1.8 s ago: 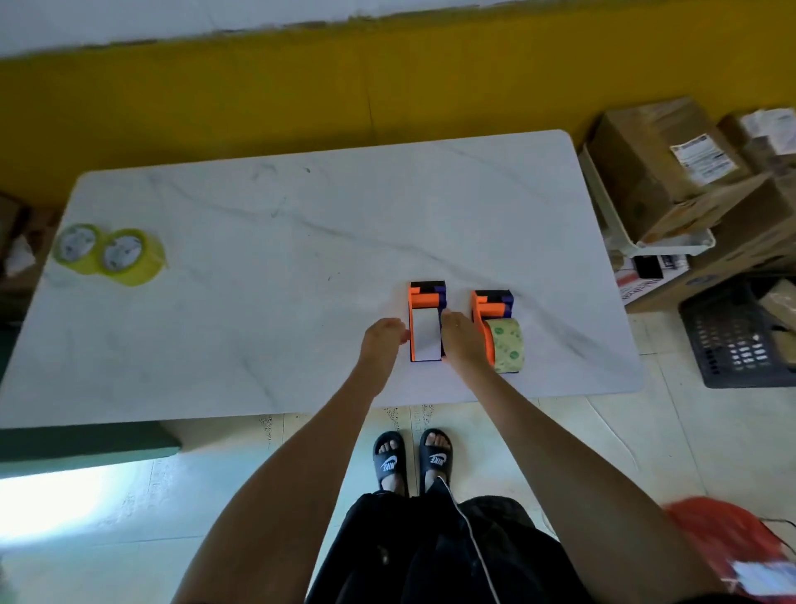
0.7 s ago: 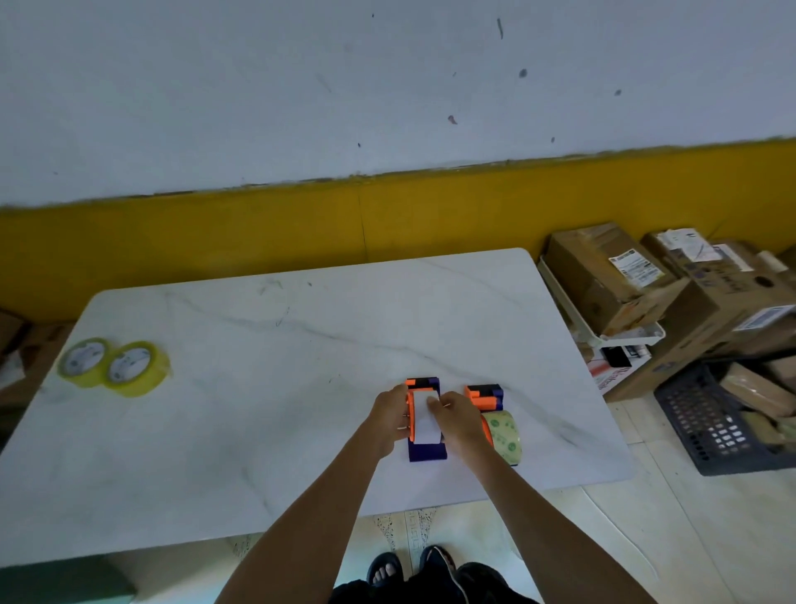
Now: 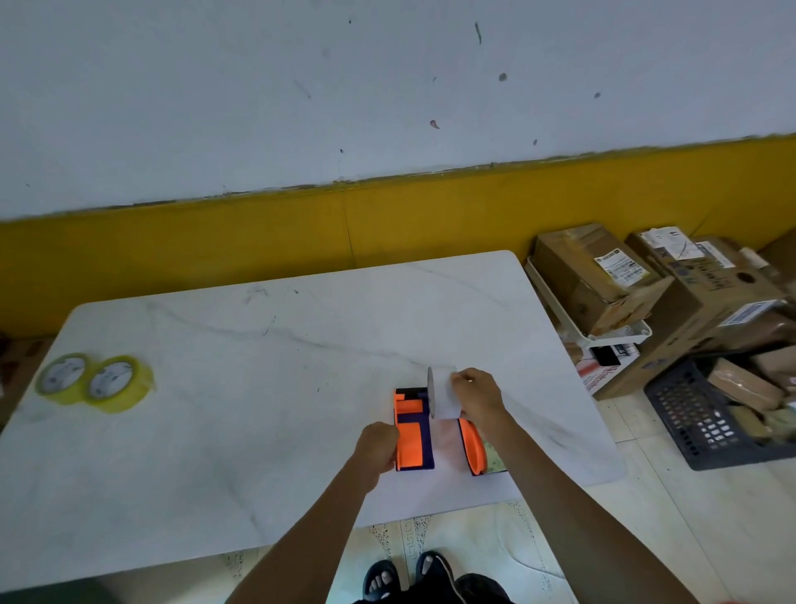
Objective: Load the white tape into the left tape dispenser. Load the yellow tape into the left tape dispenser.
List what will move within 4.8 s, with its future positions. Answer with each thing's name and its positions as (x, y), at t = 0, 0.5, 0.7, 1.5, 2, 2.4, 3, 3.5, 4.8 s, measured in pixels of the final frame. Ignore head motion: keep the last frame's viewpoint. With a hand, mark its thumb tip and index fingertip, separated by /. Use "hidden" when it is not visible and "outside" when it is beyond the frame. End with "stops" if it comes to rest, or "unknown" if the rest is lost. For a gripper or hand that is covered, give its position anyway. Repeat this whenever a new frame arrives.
white tape roll: (443, 392) (406, 342) (379, 305) (185, 290) (123, 313) (152, 336) (179, 345) (185, 358) (185, 358)
yellow tape roll: (117, 384) (117, 384) (117, 384) (117, 384) (117, 384) (117, 384) (117, 384) (117, 384) (177, 310)
left hand: (394, 438)/(401, 440) (377, 331)/(384, 335) (362, 283)/(367, 286) (159, 284)/(163, 274) (94, 309)/(107, 302) (133, 332)/(134, 329) (170, 365)/(183, 350) (158, 373)/(165, 361) (147, 301)/(157, 307)
right hand: (455, 376)/(447, 387) (414, 324)/(410, 337) (386, 281)/(382, 291) (180, 272)/(182, 287) (107, 297)/(113, 310) (153, 326)/(156, 335) (211, 335)/(208, 338) (198, 328)/(202, 345) (149, 304)/(159, 318)

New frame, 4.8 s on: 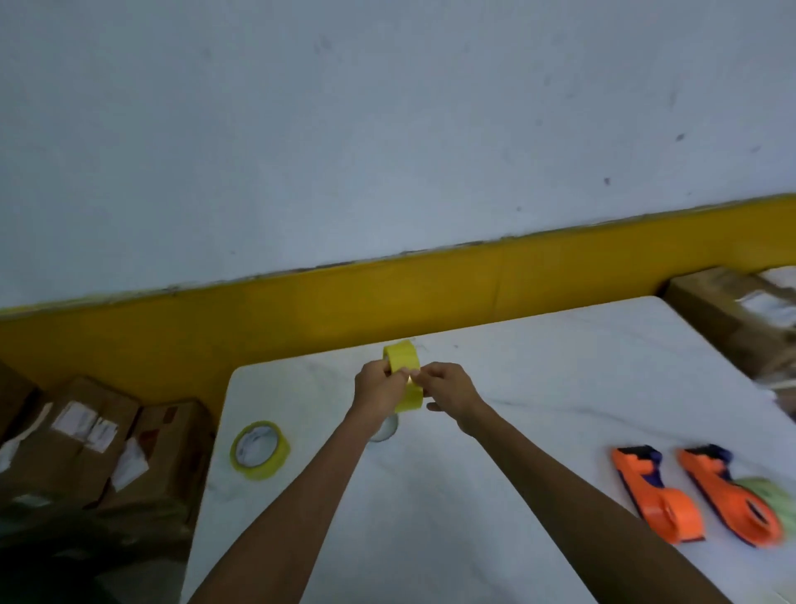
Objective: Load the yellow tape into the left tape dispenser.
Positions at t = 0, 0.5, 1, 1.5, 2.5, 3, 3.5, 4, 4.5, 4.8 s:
yellow tape roll: (403, 374) (566, 372) (691, 421) (721, 465) (692, 509) (692, 507) (690, 506) (687, 507) (671, 512) (665, 513)
orange and blue tape dispenser: (654, 492) (654, 492) (654, 492) (659, 495) (655, 469) (647, 470) (643, 470) (637, 469) (646, 482) (640, 484)
left hand: (405, 367)/(404, 373) (581, 360)/(575, 369) (715, 411)/(714, 425) (685, 519)/(646, 504) (697, 500)/(690, 510) (681, 487)/(684, 518) (668, 470)/(670, 505) (698, 506)/(674, 498) (713, 513)/(651, 515) (705, 533)/(651, 520)
right hand: (413, 370)/(412, 384) (581, 365)/(575, 380) (702, 411)/(712, 438) (733, 455)/(761, 478) (702, 495)/(728, 519) (659, 459)/(644, 449) (648, 468)/(637, 457) (645, 459)/(646, 447) (664, 412)/(638, 400) (659, 406)/(640, 400)

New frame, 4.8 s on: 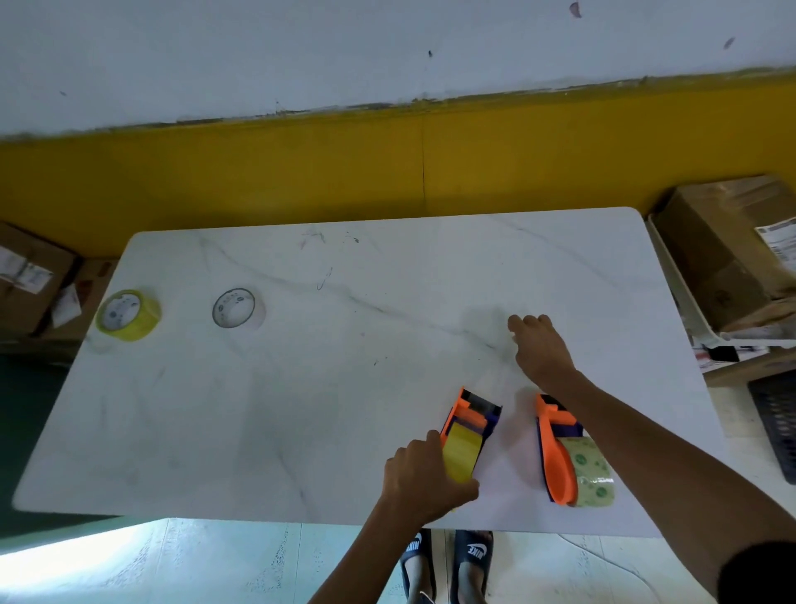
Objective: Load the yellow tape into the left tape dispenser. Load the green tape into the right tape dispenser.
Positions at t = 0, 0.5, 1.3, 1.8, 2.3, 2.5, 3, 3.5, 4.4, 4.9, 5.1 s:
yellow tape roll: (461, 453) (420, 441) (468, 431) stops
green patterned tape roll: (588, 471) (588, 471) (588, 471) (588, 471) (588, 471) (588, 471) (588, 471) (595, 484) (677, 462) (670, 450) (645, 441)
orange and blue tape dispenser: (470, 418) (448, 398) (465, 389) (466, 393) (469, 413) stops
orange and blue tape dispenser: (557, 441) (557, 441) (557, 441) (557, 441) (557, 441) (557, 441) (557, 441) (586, 445) (597, 481) (615, 499) (606, 498)
left hand: (474, 483)/(440, 456) (431, 480)/(411, 444) (491, 417)/(459, 430) (507, 427)/(457, 431) (467, 392)/(453, 373) (490, 398)/(491, 378) (571, 471)/(568, 459) (572, 496)/(590, 498) (574, 489)/(582, 469) (582, 489)/(591, 483) (630, 455)/(640, 467)
right hand: (538, 344)/(521, 334) (476, 377)/(467, 367) (492, 426)/(457, 439) (511, 425)/(509, 425) (517, 402)/(512, 411) (567, 402)/(547, 419) (625, 450)/(614, 448) (624, 487)/(614, 490) (702, 460)/(706, 459) (699, 450)/(693, 438) (671, 442)/(663, 432)

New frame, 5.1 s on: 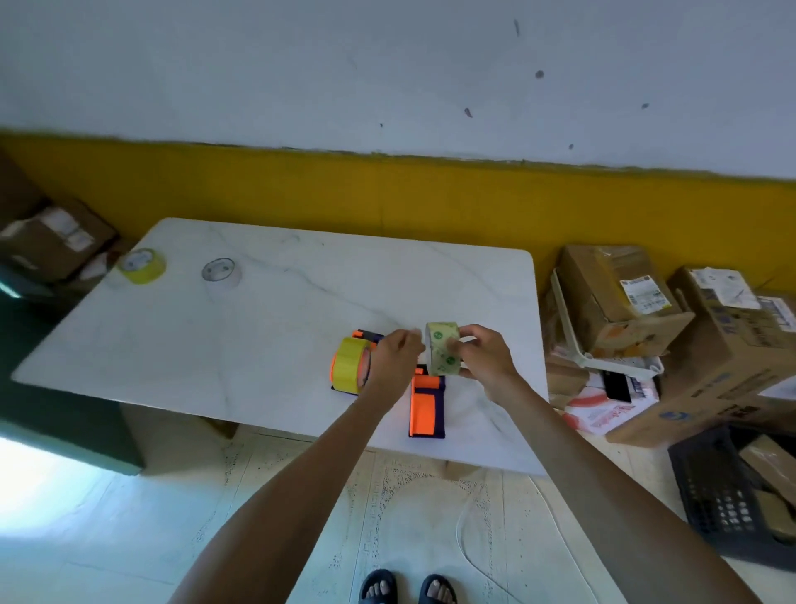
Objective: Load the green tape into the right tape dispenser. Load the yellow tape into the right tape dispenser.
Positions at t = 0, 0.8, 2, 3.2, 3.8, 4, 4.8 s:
yellow tape roll: (142, 265) (142, 265) (142, 265) (142, 265) (145, 261) (144, 263) (145, 218)
green patterned tape roll: (443, 349) (125, 358) (107, 262) (175, 263) (176, 271) stops
left hand: (415, 336)/(423, 349) (79, 363)/(83, 354) (73, 248)/(82, 242) (163, 263)/(167, 266) (129, 282)/(136, 272) (121, 296)/(126, 284) (128, 207)/(129, 214)
right hand: (448, 341)/(449, 338) (104, 351)/(115, 342) (88, 249)/(94, 248) (176, 262)/(179, 268) (174, 270)/(173, 275) (172, 272)/(171, 278) (129, 205)/(125, 207)

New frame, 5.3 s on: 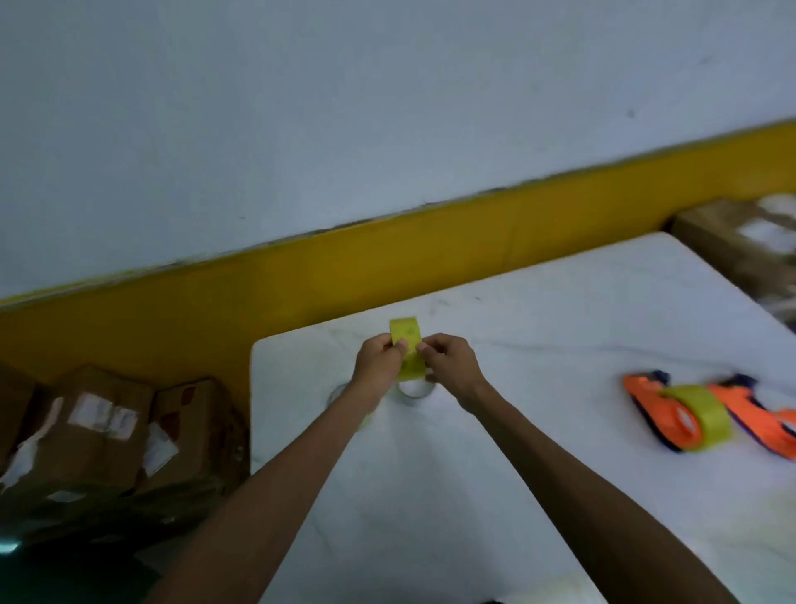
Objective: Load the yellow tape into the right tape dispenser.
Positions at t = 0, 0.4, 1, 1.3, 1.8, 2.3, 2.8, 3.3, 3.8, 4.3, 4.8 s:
yellow tape roll: (407, 347) (618, 375) outside outside outside outside outside outside outside outside outside
orange and blue tape dispenser: (754, 413) (754, 413) (754, 413) (754, 413) (754, 413) (754, 413) (754, 413) (773, 413) (766, 405) (766, 397) (756, 402)
left hand: (402, 342)/(409, 352) (621, 367)/(620, 382) outside outside outside outside outside outside outside outside outside
right hand: (422, 345)/(415, 351) (646, 383)/(630, 382) outside outside outside outside outside outside outside outside (769, 394)/(768, 401)

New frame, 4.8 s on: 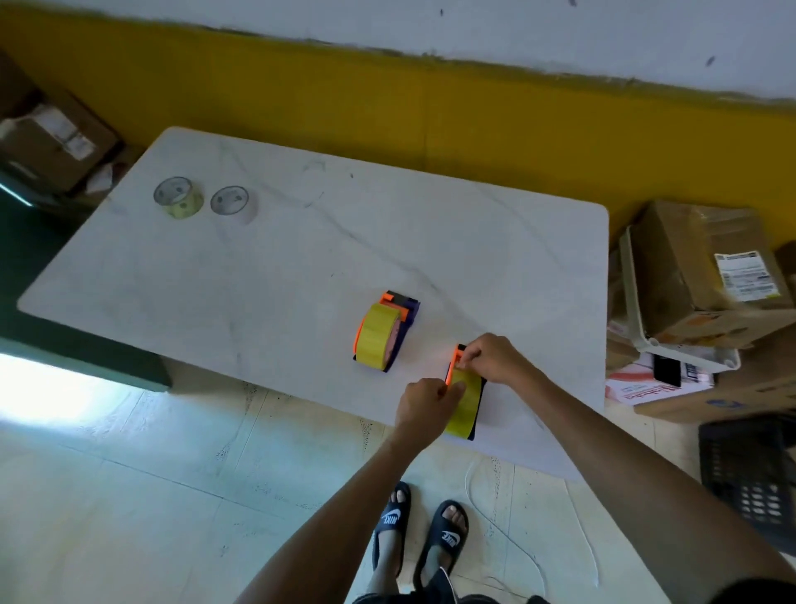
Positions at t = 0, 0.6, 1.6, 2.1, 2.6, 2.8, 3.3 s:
yellow tape roll: (464, 403) (468, 401) (456, 390) (442, 397) (442, 376) (457, 345) (473, 356)
orange and blue tape dispenser: (456, 369) (459, 365) (469, 372) (464, 379) (466, 348) (474, 314) (474, 331)
left hand: (460, 384)/(435, 408) (457, 373)/(446, 391) (472, 408)/(434, 388) (441, 422)/(427, 396) (458, 394)/(432, 382) (485, 356)/(450, 357) (495, 347)/(459, 350)
right hand: (461, 364)/(458, 370) (468, 363)/(481, 376) (505, 344)/(499, 349) (522, 324)/(519, 328) (462, 365)/(446, 362) (493, 335)/(463, 341) (505, 354)/(457, 385)

